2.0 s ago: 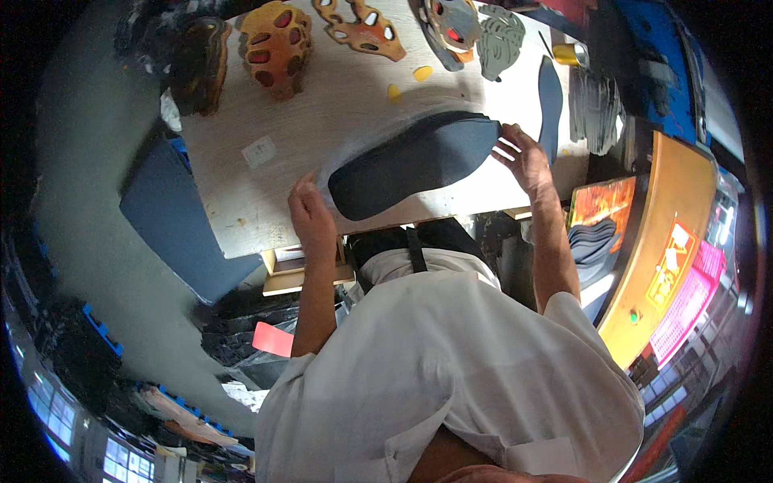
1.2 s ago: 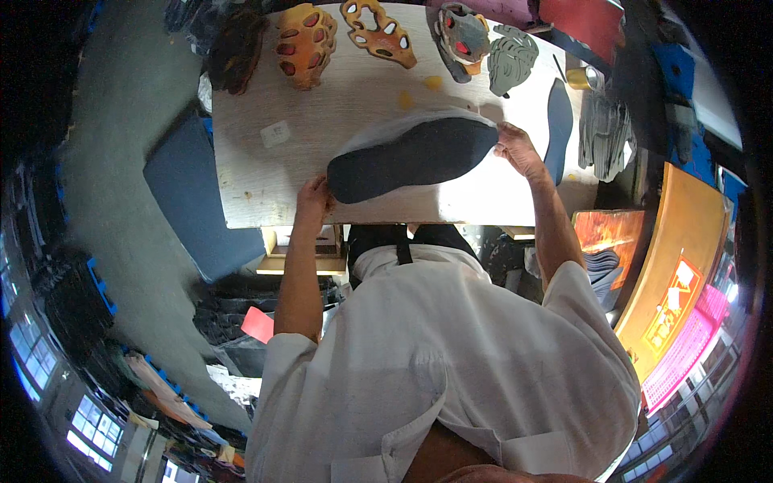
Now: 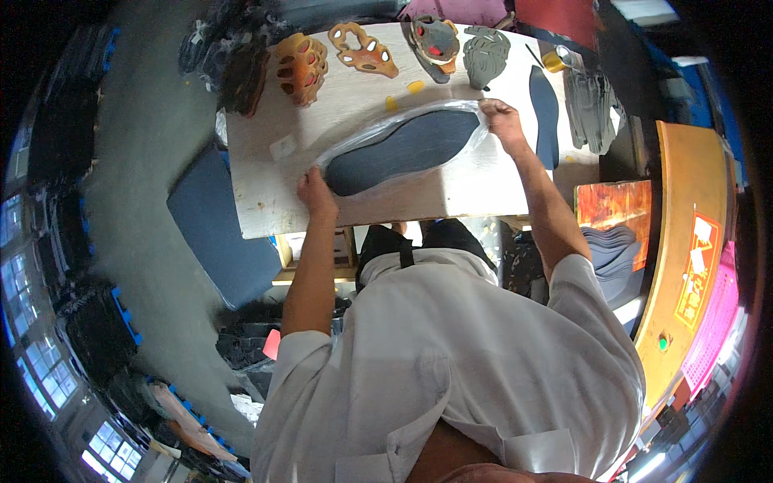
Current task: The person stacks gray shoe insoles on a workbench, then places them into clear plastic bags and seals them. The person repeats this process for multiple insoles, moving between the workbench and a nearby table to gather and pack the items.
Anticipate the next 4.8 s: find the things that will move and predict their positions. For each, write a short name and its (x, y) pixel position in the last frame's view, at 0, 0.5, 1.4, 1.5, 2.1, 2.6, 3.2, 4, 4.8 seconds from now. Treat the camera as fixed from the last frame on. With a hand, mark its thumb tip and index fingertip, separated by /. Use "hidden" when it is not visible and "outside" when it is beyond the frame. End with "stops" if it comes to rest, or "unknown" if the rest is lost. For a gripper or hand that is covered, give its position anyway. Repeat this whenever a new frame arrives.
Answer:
clear plastic bag: (402, 145) (403, 144) (404, 165) (402, 165) (377, 193) (118, 422) (266, 187) (269, 212) (262, 217)
left hand: (314, 165)/(321, 170) (321, 162)/(318, 166) (315, 200)/(315, 199) (316, 201)/(307, 195) (305, 188)/(308, 167) (109, 310)/(100, 235) (224, 276)/(174, 236) (325, 183)/(306, 142) (310, 167)/(307, 135)
right hand: (478, 103)/(474, 103) (485, 97)/(484, 97) (518, 96)/(516, 88) (533, 91)/(530, 79) (556, 72)/(548, 58) outside (435, 109)/(424, 29) (333, 187)/(303, 186) (344, 174)/(306, 178)

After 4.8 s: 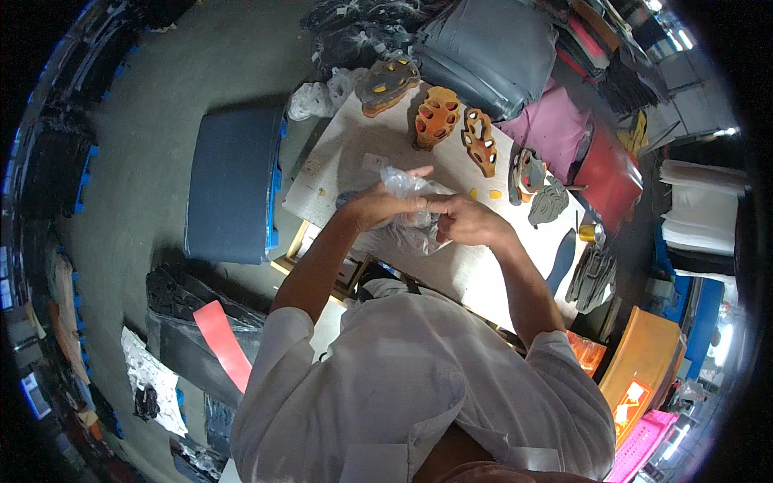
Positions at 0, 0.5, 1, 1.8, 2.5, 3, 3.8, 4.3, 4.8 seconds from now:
stack of gray insoles: (393, 215) (393, 215) (393, 215) (435, 205) (407, 205) (377, 213) (407, 228) stops
clear plastic bag: (408, 215) (417, 210) (425, 218) (419, 200) (389, 194) (369, 202) (403, 223) stops
stack of gray insoles: (587, 378) (587, 378) (587, 378) (587, 378) (587, 378) (587, 378) (587, 378) (578, 426) (579, 444)
left hand: (425, 202)/(426, 175) (429, 195)/(426, 163) (405, 222)/(418, 204) (408, 207)/(406, 196) (362, 159)/(361, 168) (361, 176)/(348, 157) (477, 342)/(491, 327) (539, 401)/(537, 386) (523, 423)/(538, 413)
right hand: (443, 226)/(411, 206) (427, 176)/(419, 168) (445, 181)/(437, 174) (469, 263)/(465, 262) (452, 311)/(450, 307) (444, 352)/(443, 347) (451, 418)/(448, 413) (525, 413)/(518, 409) (536, 422)/(523, 418)

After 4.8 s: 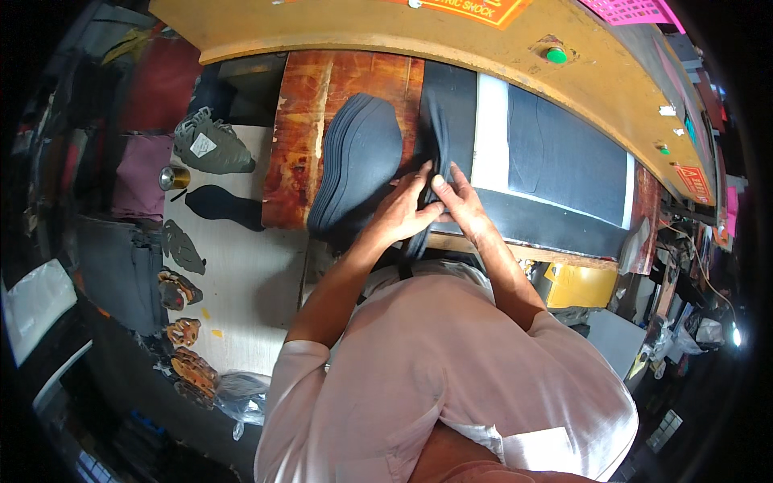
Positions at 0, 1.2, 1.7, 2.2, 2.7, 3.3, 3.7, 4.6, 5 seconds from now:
stack of gray insoles: (429, 175) (510, 124) (503, 124) (374, 176) (382, 176) (420, 158) (431, 145) (480, 158) (446, 166)
left hand: (437, 202)/(423, 161) (487, 178)/(434, 122) (498, 184)/(446, 122) (364, 171)/(323, 163) (392, 193)/(370, 173) (440, 177)/(406, 145) (399, 158)/(396, 140) (466, 169)/(452, 154) (443, 168)/(418, 155)
right hand: (435, 177)/(446, 166) (493, 171)/(498, 142) (505, 116)/(499, 109) (386, 181)/(406, 155) (397, 179)/(414, 156) (400, 158)/(436, 123) (433, 159)/(443, 129) (527, 125)/(505, 104) (448, 162)/(449, 150)

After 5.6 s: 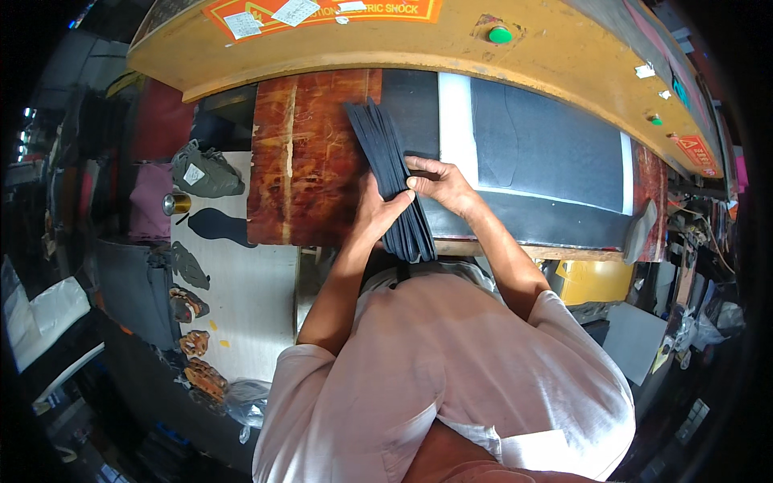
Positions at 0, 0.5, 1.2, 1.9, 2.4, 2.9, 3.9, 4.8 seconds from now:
stack of gray insoles: (393, 179) (394, 179) (399, 177) (407, 182) (410, 176) stops
right hand: (410, 182)/(408, 159) (410, 182)/(419, 171) (428, 171)/(429, 150) (413, 181)/(420, 168) (410, 182)/(415, 167) (412, 181)/(418, 168) (408, 176)/(418, 160) (406, 181)/(412, 166)

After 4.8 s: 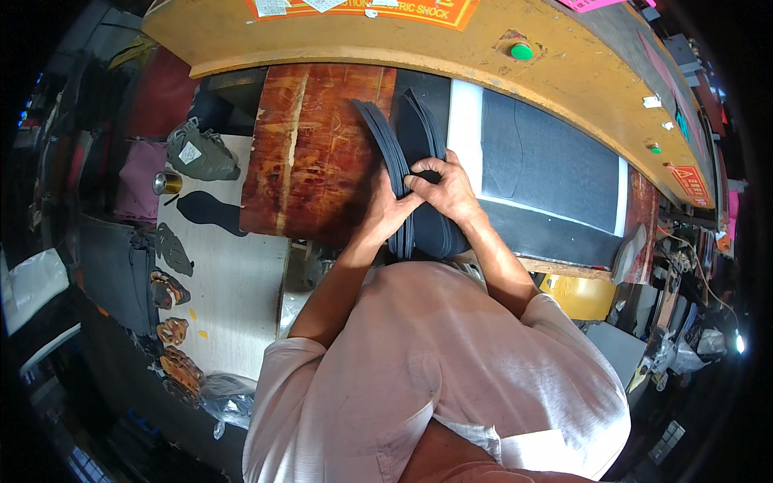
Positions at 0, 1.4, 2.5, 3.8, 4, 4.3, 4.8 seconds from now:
single gray insole: hidden hidden hidden (387, 148) (384, 149) (385, 151) (346, 181)
left hand: (425, 188)/(408, 156) (428, 190)/(407, 152) (427, 190)/(403, 156) (421, 192)/(398, 160) (419, 190)/(406, 159) (411, 184)/(404, 161) (328, 183)/(310, 175)
right hand: (411, 182)/(418, 168) (412, 179)/(437, 146) (413, 181)/(428, 160) (411, 179)/(427, 156) (422, 177)/(432, 153) (416, 174)/(448, 126) (425, 164)/(445, 126)

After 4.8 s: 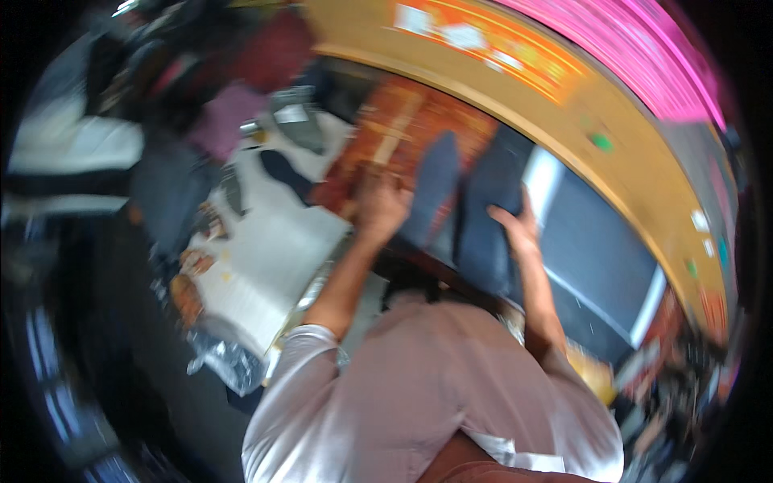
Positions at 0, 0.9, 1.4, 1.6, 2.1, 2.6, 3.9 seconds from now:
stack of gray insoles: (489, 217) (492, 199) (482, 196) stops
clear plastic bag: hidden (86, 190) (135, 219) (223, 276) (256, 314) (320, 288) (254, 300)
left hand: (404, 194)/(390, 181) (126, 206)/(111, 222) (222, 274)/(221, 273) (318, 328)/(322, 324) (355, 315)/(358, 314) (246, 286)/(281, 283) (249, 323)/(249, 315)
right hand: (492, 210)/(520, 185) (500, 192)/(522, 176) (315, 217)/(320, 162) (249, 307)/(245, 276) (230, 300)/(229, 303) (327, 254)/(316, 240) (255, 284)/(264, 286)

